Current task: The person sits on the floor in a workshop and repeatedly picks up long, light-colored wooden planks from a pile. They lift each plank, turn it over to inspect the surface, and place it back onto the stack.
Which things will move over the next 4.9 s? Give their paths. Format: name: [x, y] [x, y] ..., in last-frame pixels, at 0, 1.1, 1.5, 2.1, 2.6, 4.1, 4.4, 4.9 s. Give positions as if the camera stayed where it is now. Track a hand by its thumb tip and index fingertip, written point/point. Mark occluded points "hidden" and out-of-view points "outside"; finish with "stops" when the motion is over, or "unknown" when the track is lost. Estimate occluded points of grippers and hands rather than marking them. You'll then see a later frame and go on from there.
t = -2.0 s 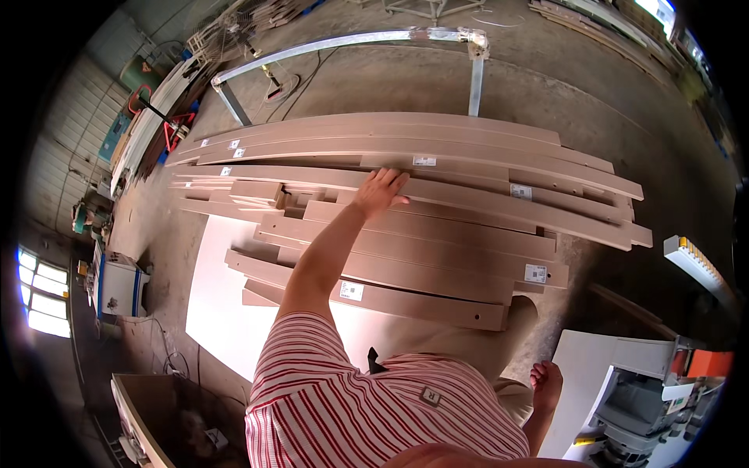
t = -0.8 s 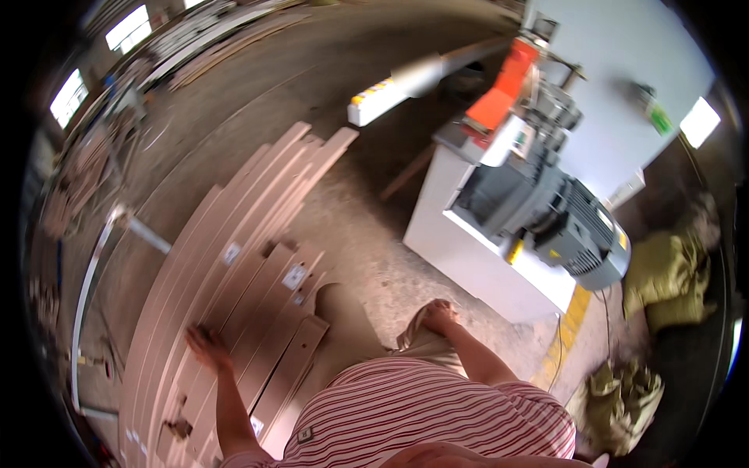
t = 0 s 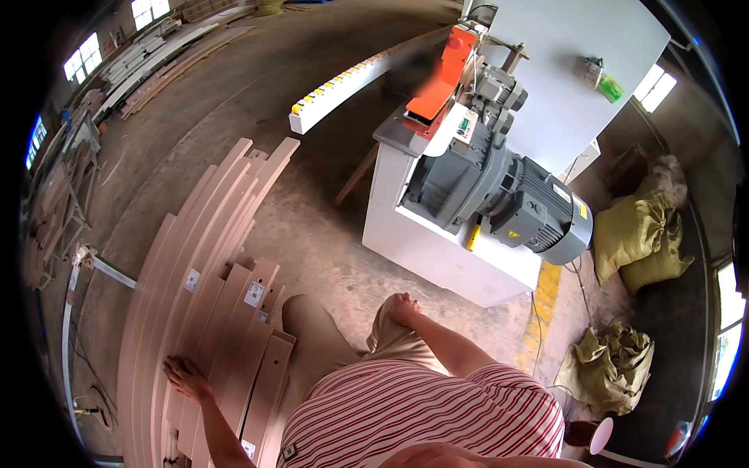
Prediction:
long light wooden plank: hidden hidden hidden hidden [434, 114] [383, 179] [369, 207] [351, 231]
right hand: [389, 312]/[397, 296] [393, 312]/[398, 295] [393, 313]/[398, 295] [394, 311]/[399, 296] [390, 311]/[395, 298] [359, 233]/[349, 251] [364, 226]/[352, 241] [354, 249]/[346, 262]

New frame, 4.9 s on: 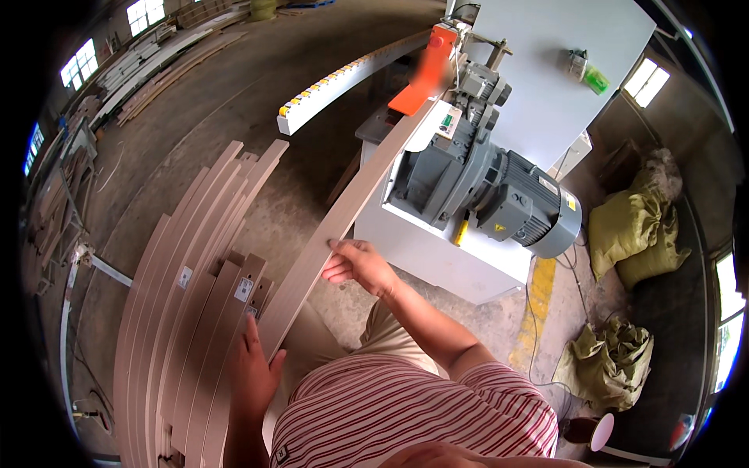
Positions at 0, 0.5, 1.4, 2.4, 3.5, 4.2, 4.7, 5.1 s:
long light wooden plank: [336, 227] [333, 229] [329, 236] [322, 246] [308, 271] [276, 327] [265, 344] [184, 399]
left hand: [281, 357]/[247, 318] [267, 370]/[241, 338] [274, 362]/[245, 333] [275, 360]/[249, 331] [278, 359]/[252, 328] [239, 422]/[222, 395] [248, 407]/[231, 379] [179, 420]/[170, 399]
right hand: [335, 242]/[328, 255] [329, 245]/[325, 254] [332, 242]/[326, 250] [333, 240]/[326, 248] [332, 233]/[324, 243] [354, 190]/[344, 199] [331, 222]/[324, 227] [322, 173]/[317, 174]

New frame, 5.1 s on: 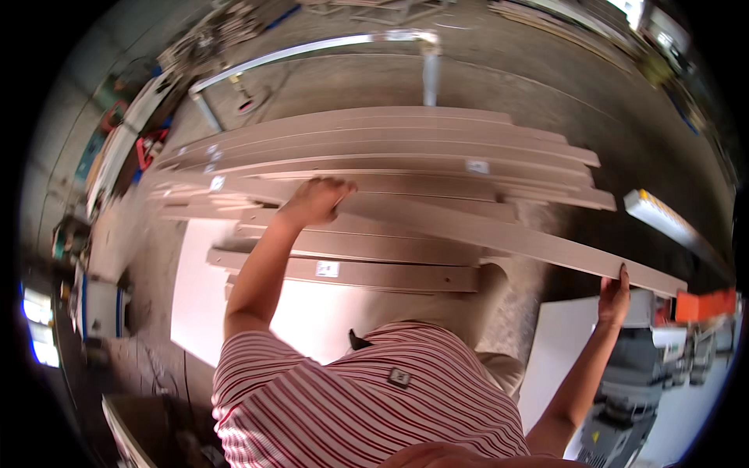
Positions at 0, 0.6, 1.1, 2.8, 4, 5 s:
long light wooden plank: [357, 205] [378, 137] [403, 134] stops
left hand: [331, 206]/[351, 191] [358, 143]/[367, 122] [406, 156]/[403, 148] unknown
right hand: [622, 269]/[617, 262] [563, 236]/[553, 233] [541, 330]/[536, 330] [508, 346]/[506, 347] [510, 357]/[512, 356] [512, 353]/[511, 354]

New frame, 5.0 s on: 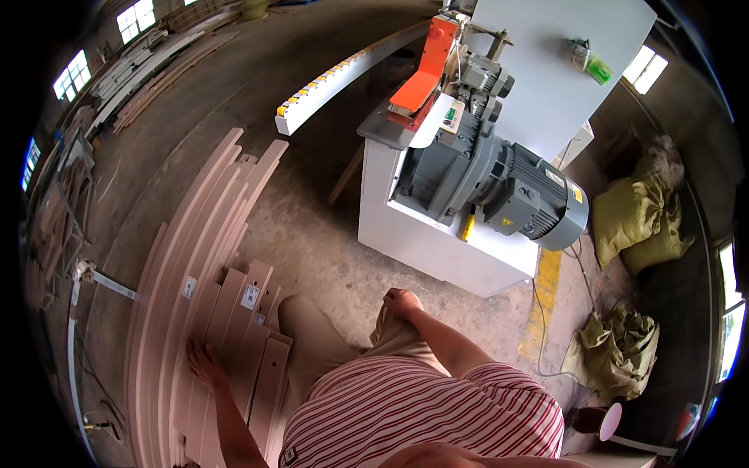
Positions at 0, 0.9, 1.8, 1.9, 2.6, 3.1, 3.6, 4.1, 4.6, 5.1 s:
long light wooden plank with drilled holes: hidden hidden hidden hidden [430, 98] [414, 117] [400, 135] [380, 164] [360, 193] [346, 214]
left hand: [206, 347]/[193, 340] [205, 348]/[193, 341] [205, 348]/[193, 341] [205, 347]/[193, 341] [204, 347]/[193, 341] [205, 346]/[192, 339] [205, 347]/[193, 340] [218, 326]/[213, 319] [323, 303]/[304, 264] [285, 367]/[256, 330]
right hand: [385, 298]/[387, 297] [385, 299]/[388, 298] [386, 299]/[388, 299] [386, 299]/[388, 299] [384, 295]/[387, 297] [408, 154]/[401, 163] [381, 176]/[380, 186] [361, 208]/[352, 224] [350, 232]/[338, 255] [369, 189]/[356, 208]

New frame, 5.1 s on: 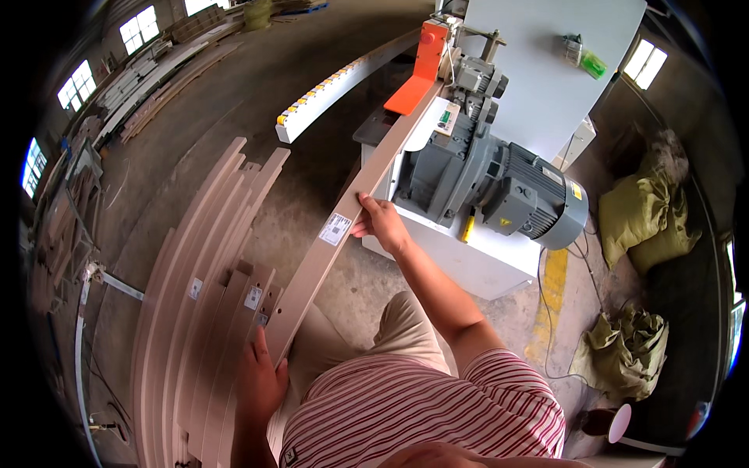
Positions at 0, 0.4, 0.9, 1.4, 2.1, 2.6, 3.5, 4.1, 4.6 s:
long light wooden plank with drilled holes: [343, 216] [331, 237] [327, 247] [324, 250] [320, 257] [317, 262] [309, 278] [307, 281] [298, 297]
left hand: [284, 364]/[256, 326] [284, 369]/[249, 334] [287, 365]/[249, 330] [287, 365]/[249, 331] [288, 364]/[249, 329] [289, 362]/[252, 327] [287, 360]/[252, 325] [286, 365]/[251, 327] [279, 378]/[251, 347]
right hand: [363, 192]/[352, 211] [356, 198]/[349, 216] [341, 229]/[336, 244] [345, 223]/[337, 237] [345, 225]/[337, 236] [345, 225]/[337, 237] [334, 243]/[328, 257] [346, 234]/[338, 244] [332, 237]/[326, 246]

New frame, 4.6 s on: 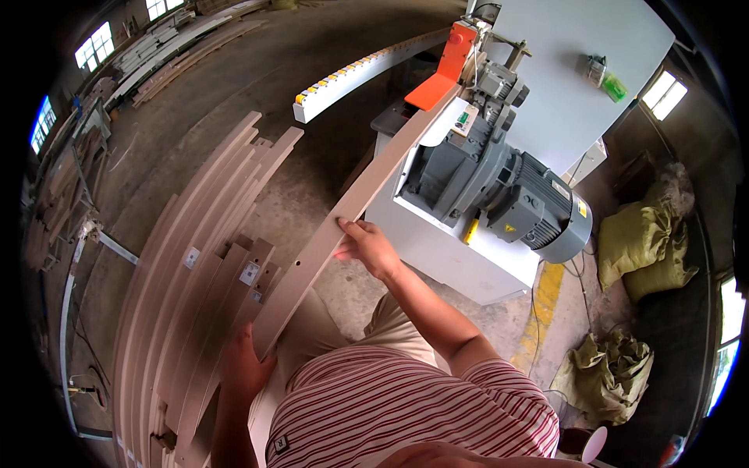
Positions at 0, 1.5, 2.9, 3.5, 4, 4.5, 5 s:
long light wooden plank with drilled holes: [296, 277] [222, 323] [137, 333] [140, 307] stops
left hand: [267, 357]/[243, 322] [212, 373]/[196, 326] [152, 324]/[138, 320] [182, 337]/[160, 333] [204, 336]/[188, 330] [256, 327]/[251, 313] [279, 349]/[270, 351]
right hand: [341, 221]/[333, 230] [314, 231]/[304, 231] [368, 279]/[368, 281] [389, 291]/[389, 293] stops

